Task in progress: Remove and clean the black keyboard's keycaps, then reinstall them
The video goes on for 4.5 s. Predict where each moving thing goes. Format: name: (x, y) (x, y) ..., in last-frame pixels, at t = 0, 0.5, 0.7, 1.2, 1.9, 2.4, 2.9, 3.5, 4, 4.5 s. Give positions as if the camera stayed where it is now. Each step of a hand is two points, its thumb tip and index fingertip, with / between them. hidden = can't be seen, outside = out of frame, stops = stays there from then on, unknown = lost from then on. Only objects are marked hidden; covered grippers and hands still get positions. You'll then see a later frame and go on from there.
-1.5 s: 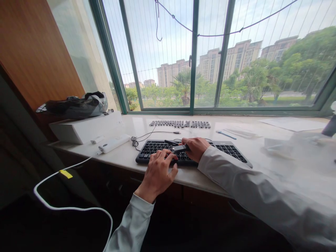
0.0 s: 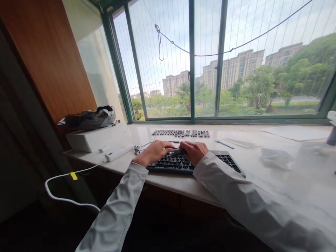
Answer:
dark gray keycap puller: (178, 152) (172, 163) (169, 167) (168, 167) (168, 167) (176, 154) (190, 147) (192, 138) (162, 140) (164, 141)
long black keycap: (171, 149) (169, 132) (169, 133) (169, 134) (169, 135) hidden hidden hidden hidden hidden
left hand: (172, 149)/(176, 149) (169, 134)/(170, 133) (168, 135)/(169, 133) (168, 137)/(170, 133) (168, 137)/(170, 133) (170, 131)/(172, 128) (161, 144)/(163, 144) (143, 158)/(150, 156) (150, 163)/(153, 162) (152, 166)/(153, 162)
right hand: (185, 152)/(181, 148) (181, 163)/(176, 157) (179, 164)/(176, 160) (177, 164)/(175, 161) (177, 164)/(175, 160) (183, 151)/(180, 147) (190, 147)/(188, 145) (181, 136)/(185, 145) (152, 141)/(159, 148) (153, 140)/(158, 147)

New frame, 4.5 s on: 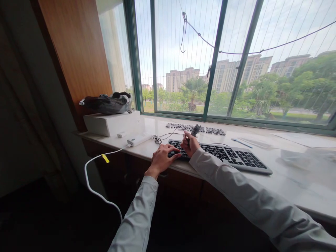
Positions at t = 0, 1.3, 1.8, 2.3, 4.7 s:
dark gray keycap puller: (194, 132) (188, 133) (189, 133) (187, 135) (186, 136)
right hand: (183, 130)/(187, 138) (177, 133)/(182, 140) (179, 133)/(184, 140) (178, 133)/(181, 144) (177, 134)/(180, 144)

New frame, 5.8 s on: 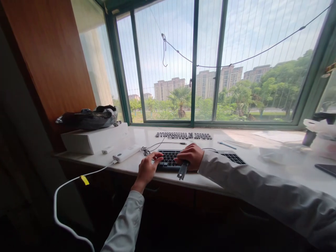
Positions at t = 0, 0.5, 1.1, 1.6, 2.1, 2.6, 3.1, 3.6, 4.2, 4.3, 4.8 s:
dark gray keycap puller: (183, 170) (192, 168) (187, 163) (187, 162) (182, 161) (182, 164) (181, 165) (181, 164) (184, 159) (186, 158) (184, 135)
small black keycap: (160, 158) (159, 154) (182, 153) (183, 154) (169, 138) (163, 136) (165, 136) hidden hidden hidden hidden
left hand: (162, 157)/(163, 156) (161, 155)/(158, 153) (184, 154)/(181, 153) (184, 156)/(182, 152) (170, 139)/(169, 138) (164, 138)/(163, 137) (166, 139)/(165, 137) (163, 136)/(164, 134) (167, 140)/(165, 142) (167, 151)/(165, 153) (168, 166)/(167, 162)
right hand: (177, 163)/(184, 164) (187, 161)/(191, 161) (187, 160)/(182, 153) (187, 158)/(182, 152) (185, 158)/(183, 156) (184, 158)/(185, 159) (184, 158)/(185, 159) (184, 158)/(186, 160) (187, 155)/(186, 156) (187, 154)/(186, 155) (173, 136)/(174, 142)

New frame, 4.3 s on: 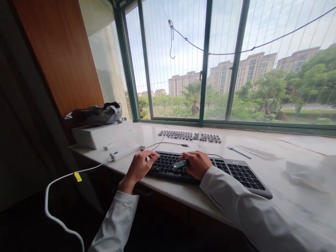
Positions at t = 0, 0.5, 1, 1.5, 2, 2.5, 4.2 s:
dark gray keycap puller: (181, 165) (178, 139) (166, 144) (168, 144) (166, 146) (162, 151) (167, 146)
left hand: (159, 155)/(159, 156) (158, 172)/(159, 168) (157, 167)/(159, 167) (157, 167)/(159, 166) (157, 173)/(159, 168) (157, 173)/(158, 169) (157, 166)/(158, 166)
right hand: (183, 161)/(183, 161) (165, 139)/(167, 146) (154, 146)/(156, 151) (156, 146)/(158, 151) (154, 148)/(157, 154) (151, 148)/(157, 161) (156, 145)/(163, 153)

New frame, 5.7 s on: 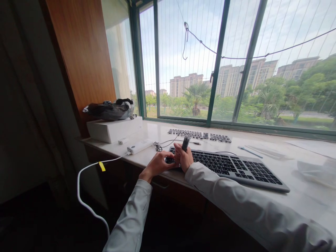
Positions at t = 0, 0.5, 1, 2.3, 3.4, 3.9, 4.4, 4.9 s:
dark gray keycap puller: (185, 145) (188, 146) hidden (211, 175) (205, 176) (204, 176) (204, 174) (207, 169)
small black keycap: hidden hidden (171, 152) (170, 127) (175, 133) (175, 133) (174, 132) hidden
left hand: (179, 165)/(177, 162) (179, 165)/(178, 162) (172, 153)/(173, 151) (172, 127)/(170, 126) (175, 135)/(176, 132) (176, 135)/(177, 132) (176, 134)/(176, 132) (174, 127)/(175, 124)

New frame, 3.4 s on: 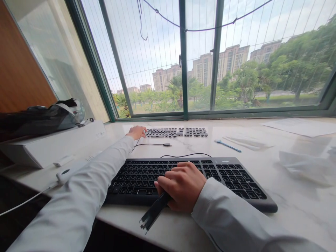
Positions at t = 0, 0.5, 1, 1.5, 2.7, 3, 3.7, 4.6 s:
dark gray keycap puller: (155, 211) (155, 211) (155, 208) (162, 195) (133, 151) (130, 152) (124, 154) (130, 154)
left hand: (145, 137)/(147, 133) (146, 137)/(147, 133) (144, 137)/(145, 133) (129, 130)/(131, 126) (105, 172)/(122, 181) (107, 171)/(121, 181) (109, 173)/(122, 179) (115, 177)/(122, 182)
right hand: (157, 186)/(167, 188) (158, 187)/(166, 188) (159, 184)/(168, 187) (162, 178)/(170, 182) (114, 150)/(128, 161) (110, 152)/(124, 163) (104, 157)/(119, 166) (111, 157)/(123, 165)

